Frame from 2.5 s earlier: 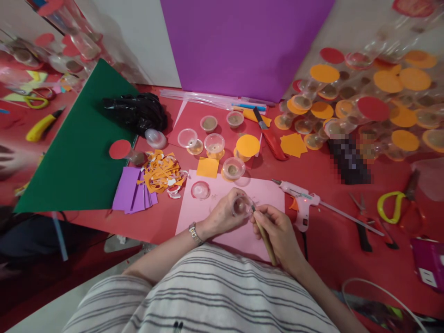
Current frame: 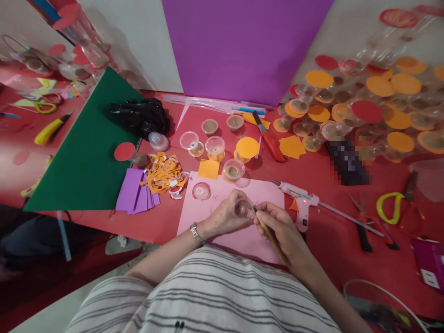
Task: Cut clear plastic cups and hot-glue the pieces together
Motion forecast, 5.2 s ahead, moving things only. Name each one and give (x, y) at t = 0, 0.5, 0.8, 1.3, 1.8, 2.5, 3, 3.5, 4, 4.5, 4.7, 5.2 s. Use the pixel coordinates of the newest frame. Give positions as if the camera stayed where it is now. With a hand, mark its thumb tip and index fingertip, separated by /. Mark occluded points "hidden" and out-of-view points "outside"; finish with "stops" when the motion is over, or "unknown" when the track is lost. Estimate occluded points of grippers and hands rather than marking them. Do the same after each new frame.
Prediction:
olive-handled craft knife: (272, 238) (271, 239) (271, 240) (274, 240) (273, 240) (279, 239) (274, 241) (272, 241) (269, 241) (266, 236) (268, 216) (269, 221)
left hand: (255, 220)/(246, 203) (252, 218)/(247, 205) (252, 218)/(247, 206) (252, 219)/(246, 206) (252, 222)/(248, 208) (253, 223)/(244, 206) (252, 222)/(248, 205) (252, 216)/(246, 204) (247, 215)/(246, 205) (247, 218)/(244, 203) (251, 223)/(243, 205) (257, 230)/(248, 208)
right hand: (254, 212)/(257, 214) (255, 213)/(258, 218) (254, 212)/(258, 217) (256, 211)/(258, 219) (255, 212)/(258, 221) (258, 209)/(258, 218) (257, 212)/(258, 221) (254, 211)/(256, 221) (252, 210)/(255, 217) (255, 209)/(255, 211) (251, 212)/(258, 213) (256, 210)/(260, 222)

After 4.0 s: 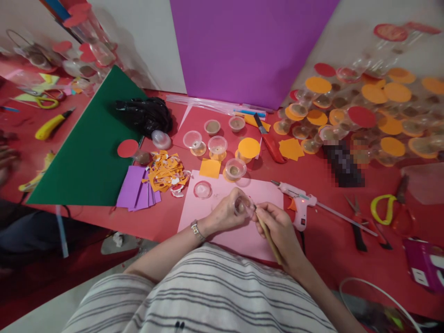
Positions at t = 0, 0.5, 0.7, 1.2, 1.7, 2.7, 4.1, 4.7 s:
olive-handled craft knife: (269, 238) (266, 234) (268, 214) (269, 219) (270, 229) (268, 233) (264, 215) (264, 215)
left hand: (248, 213)/(246, 204) (247, 216)/(244, 202) (251, 221)/(244, 204) (258, 227)/(249, 206) (258, 230)/(250, 207) (252, 232)/(249, 211) (250, 220)/(248, 206) (248, 221)/(245, 206)
right hand: (253, 207)/(256, 215) (256, 207)/(256, 210) (252, 210)/(258, 212) (256, 208)/(261, 220) (256, 206)/(261, 219) (252, 209)/(261, 229) (255, 210)/(257, 217) (255, 211)/(255, 217)

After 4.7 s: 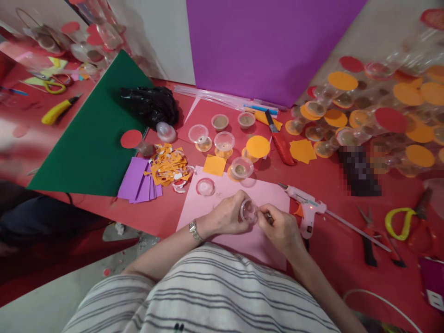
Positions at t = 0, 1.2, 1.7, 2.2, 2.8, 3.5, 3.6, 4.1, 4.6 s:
olive-handled craft knife: (268, 218) (276, 222) (274, 221) (274, 220) (275, 229) (288, 227) (292, 229) (306, 238) (281, 243)
left hand: (251, 223)/(249, 207) (249, 225)/(251, 206) (253, 232)/(253, 211) (253, 232)/(253, 211) (254, 221)/(253, 208) (261, 228)/(259, 204) (260, 224)/(259, 200) (239, 209)/(251, 193) (257, 225)/(265, 209)
right hand: (258, 213)/(258, 220) (262, 212)/(256, 217) (261, 216)/(261, 222) (261, 215)/(262, 222) (260, 209)/(261, 218) (273, 203)/(273, 210) (279, 203)/(278, 209) (284, 208)/(286, 212) (262, 213)/(264, 213)

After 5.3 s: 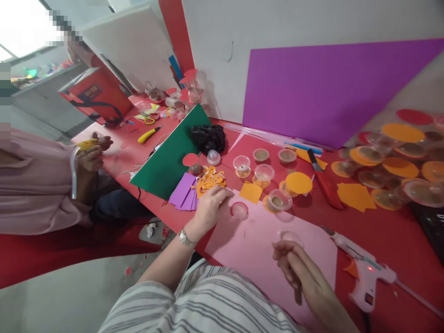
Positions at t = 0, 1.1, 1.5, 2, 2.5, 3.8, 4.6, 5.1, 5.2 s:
olive-handled craft knife: (296, 283) (318, 269) (292, 264) stops
clear plastic cup with red and white rim: (239, 211) (246, 212) (256, 224) (283, 233) (311, 255) (304, 253) (298, 241) (301, 247) (301, 247)
left hand: (231, 197)/(236, 199) (243, 217)/(246, 206) (259, 231)/(259, 210) (293, 253)/(287, 220) (344, 293)/(317, 255) (319, 238)/(306, 247) (315, 248)/(304, 237) (299, 226)/(305, 241) (297, 224)/(306, 242)
right hand: (286, 250)/(275, 249) (306, 241)/(302, 231) (335, 260)/(336, 256) (355, 281)/(368, 280) (317, 256)/(321, 255) (318, 240)/(320, 261) (310, 237)/(313, 259) (312, 245)/(314, 273) (311, 245)/(317, 274)

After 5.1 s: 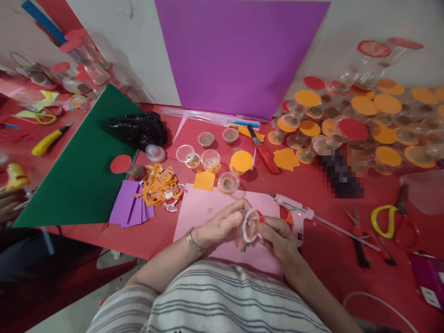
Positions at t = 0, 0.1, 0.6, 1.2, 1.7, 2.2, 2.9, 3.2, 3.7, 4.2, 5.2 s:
clear plastic cup with red and white rim: (250, 226) (250, 225) (250, 219) (244, 225) (243, 226) (241, 231) (253, 220) (249, 220) (248, 216) (245, 217) (243, 216)
left hand: (240, 214)/(251, 221) (239, 212)/(252, 221) (243, 210)/(249, 216) (253, 222)/(250, 218) (245, 214)/(248, 223) unknown
right hand: (256, 222)/(263, 243) (256, 223)/(265, 243) (258, 214)/(262, 234) (254, 218)/(258, 233) (249, 226)/(259, 241) (248, 233)/(263, 248) (257, 210)/(260, 224) (255, 210)/(256, 225) (256, 209)/(253, 223) (251, 217)/(259, 235) (251, 216)/(255, 231)

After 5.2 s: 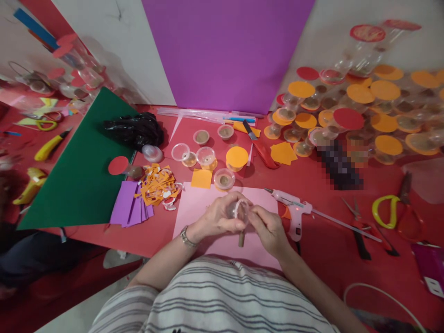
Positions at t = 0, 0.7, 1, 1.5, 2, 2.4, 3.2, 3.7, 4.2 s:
left hand: (248, 230)/(247, 208) (252, 229)/(251, 196) (251, 233)/(249, 194) (253, 243)/(249, 200) (253, 244)/(247, 204) (251, 242)/(244, 200) (242, 239)/(242, 196) (250, 240)/(242, 198) (243, 241)/(246, 206)
right hand: (246, 212)/(251, 227) (247, 213)/(257, 231) (249, 210)/(254, 226) (242, 221)/(248, 225) (239, 218)/(240, 223) (241, 211)/(243, 222) (244, 210)/(250, 225) (239, 211)/(247, 222) (248, 218)/(255, 236)

